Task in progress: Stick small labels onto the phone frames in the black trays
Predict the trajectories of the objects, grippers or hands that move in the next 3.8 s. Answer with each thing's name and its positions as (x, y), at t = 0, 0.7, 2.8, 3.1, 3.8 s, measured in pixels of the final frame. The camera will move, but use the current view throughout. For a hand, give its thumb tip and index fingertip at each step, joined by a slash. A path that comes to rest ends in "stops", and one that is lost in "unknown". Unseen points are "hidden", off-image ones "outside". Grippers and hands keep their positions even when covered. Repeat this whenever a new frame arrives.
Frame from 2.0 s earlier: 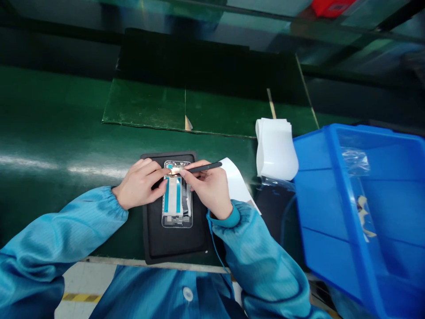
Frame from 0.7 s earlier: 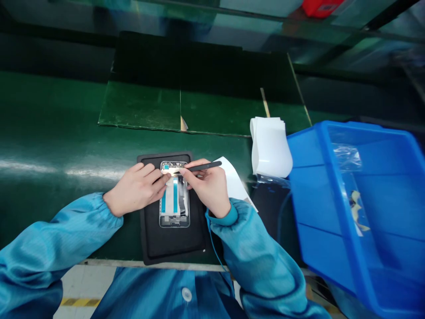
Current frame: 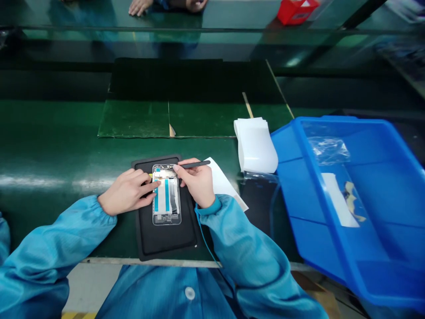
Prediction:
black tweezers: (193, 165) (191, 166) hidden (188, 188) (196, 185)
left hand: (154, 193)/(159, 184) (142, 184)/(139, 175) unknown

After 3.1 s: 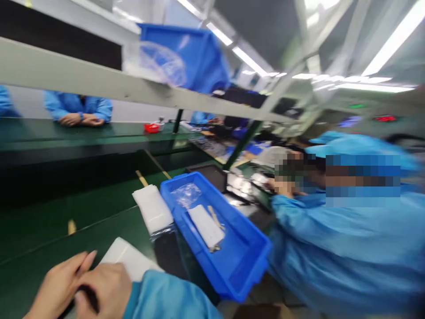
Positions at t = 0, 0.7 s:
black tweezers: (88, 296) (94, 284)
right hand: (70, 300)/(71, 289) (86, 279)/(74, 270)

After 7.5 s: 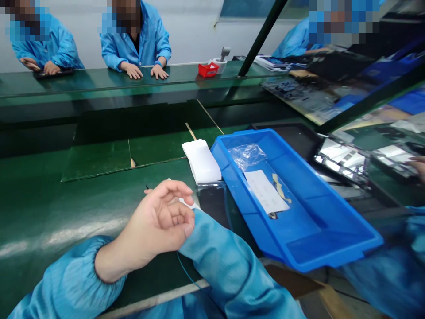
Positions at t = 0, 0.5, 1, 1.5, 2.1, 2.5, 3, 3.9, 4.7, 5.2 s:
black tweezers: (147, 188) (148, 193) (148, 197) (149, 201) (145, 199) (147, 199) (149, 198) (149, 206) (157, 199) (155, 198)
left hand: (201, 230)/(189, 196) (197, 240)/(192, 199) (197, 247)/(186, 210) (214, 296)/(212, 277) outside outside outside (139, 192)/(137, 187) (149, 193)/(151, 194) (147, 193)/(150, 193)

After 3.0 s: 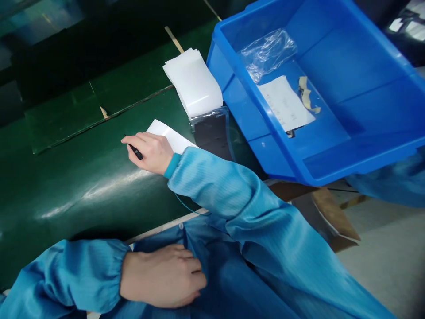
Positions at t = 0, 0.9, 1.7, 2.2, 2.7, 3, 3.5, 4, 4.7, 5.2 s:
black tweezers: (135, 151) (139, 158) (144, 150) (141, 149) (142, 149) (142, 149) stops
left hand: (199, 302)/(195, 287) (126, 147)/(122, 143) (136, 146)/(141, 146) (135, 146)/(140, 145) (134, 148)/(138, 146) stops
right hand: (129, 146)/(123, 142) (127, 155)/(128, 151) (136, 151)/(129, 148) (135, 150)/(127, 149) stops

